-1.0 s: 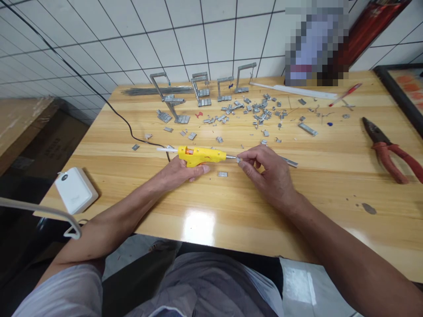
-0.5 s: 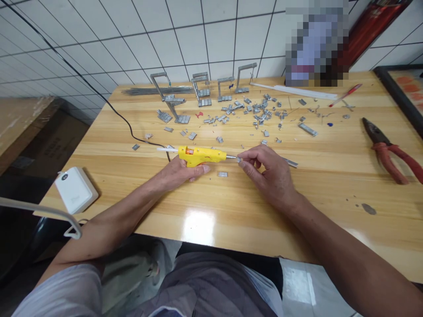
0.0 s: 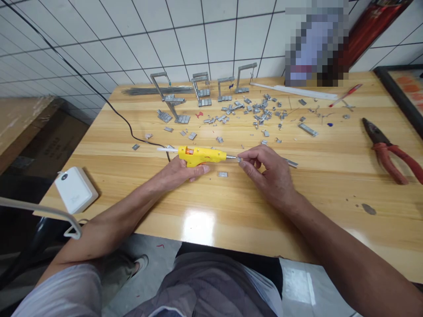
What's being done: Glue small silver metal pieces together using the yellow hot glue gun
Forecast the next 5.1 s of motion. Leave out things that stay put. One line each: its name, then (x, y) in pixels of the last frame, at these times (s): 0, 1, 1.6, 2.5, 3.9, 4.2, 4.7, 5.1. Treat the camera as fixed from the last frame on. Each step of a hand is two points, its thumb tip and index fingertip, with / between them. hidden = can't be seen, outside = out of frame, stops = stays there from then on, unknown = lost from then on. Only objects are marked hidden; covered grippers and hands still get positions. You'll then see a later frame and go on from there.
tiny silver metal piece: (239, 159) (239, 158) (239, 159) (240, 159) (239, 160) (239, 160) (239, 160) (256, 146)
right hand: (243, 161)/(239, 161) (242, 161)/(239, 161) (242, 161)/(239, 161) (244, 160)/(241, 159) (243, 160)/(239, 161) (243, 160)/(240, 161) (243, 160)/(240, 160) (255, 150)/(255, 145)

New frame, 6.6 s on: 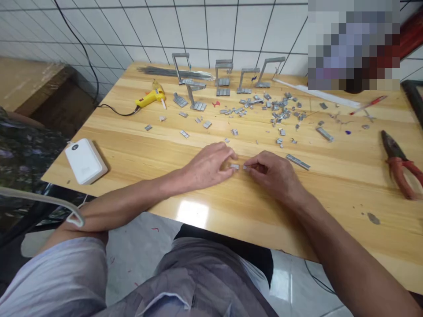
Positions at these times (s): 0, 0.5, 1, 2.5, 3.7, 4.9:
left hand: (234, 166)/(234, 160) (231, 167)/(233, 169) (231, 167)/(232, 170) (232, 167)/(230, 172) stops

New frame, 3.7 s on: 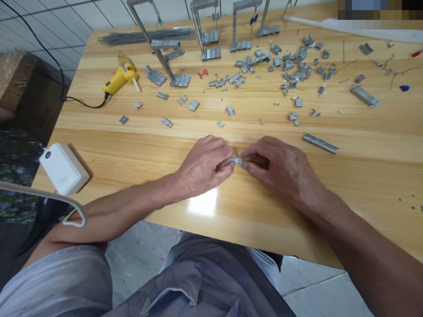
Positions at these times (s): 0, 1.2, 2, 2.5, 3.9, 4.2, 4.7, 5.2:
left hand: (229, 160)/(225, 168) (230, 159)/(225, 168) (232, 161)/(234, 163) (230, 161)/(233, 162) (234, 161)/(236, 159) (238, 161)/(237, 160) stops

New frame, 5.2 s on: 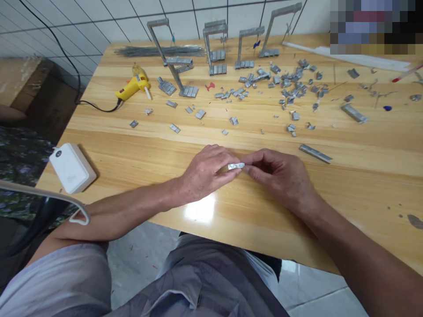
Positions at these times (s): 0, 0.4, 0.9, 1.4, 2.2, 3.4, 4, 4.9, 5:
right hand: (244, 167)/(240, 167) (244, 167)/(239, 166) (244, 167)/(238, 167) (246, 166)/(240, 157) (249, 164)/(246, 167) (250, 166)/(245, 168) (250, 166)/(245, 167) (251, 166)/(246, 168) (254, 164)/(249, 167)

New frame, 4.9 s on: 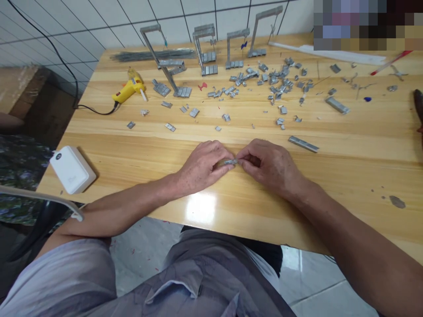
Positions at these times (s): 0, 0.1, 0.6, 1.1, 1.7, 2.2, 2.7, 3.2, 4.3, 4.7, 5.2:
tiny silver metal piece: (235, 161) (235, 162) (233, 160) (233, 159) (232, 159) (231, 152) (233, 155) (235, 153) (231, 161) stops
left hand: (233, 164)/(232, 162) (233, 166)/(233, 160) (232, 161)/(230, 162) (227, 163)/(234, 156) (227, 162)/(234, 156) (222, 155)/(225, 158) (223, 157)/(224, 162) (221, 155)/(220, 156) (230, 164)/(225, 164) stops
right hand: (244, 159)/(239, 161) (246, 157)/(242, 160) (263, 140)/(268, 144) (265, 130)/(259, 135) (259, 136)/(254, 137) (239, 158)/(235, 150) (235, 159)/(228, 155) (234, 157)/(231, 150) (232, 163)/(229, 163) (230, 163)/(230, 161) (229, 163)/(230, 160)

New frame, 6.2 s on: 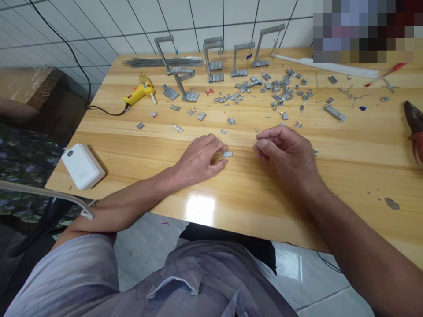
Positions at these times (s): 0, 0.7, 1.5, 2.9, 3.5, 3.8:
tiny silver metal piece: (256, 141) (246, 153) (245, 155) (242, 162) (236, 163) (236, 164)
short silver metal strip: (227, 154) (231, 154) (229, 163) stops
left hand: (224, 158)/(225, 154) (230, 157)/(226, 156) (227, 164)/(230, 161) (226, 163)/(231, 159) (226, 163)/(230, 163) (227, 163)/(230, 163)
right hand: (254, 142)/(257, 141) (247, 155)/(245, 152) (247, 159)/(245, 156) (247, 162)/(243, 163) (242, 164)/(238, 165) (240, 164)/(237, 165)

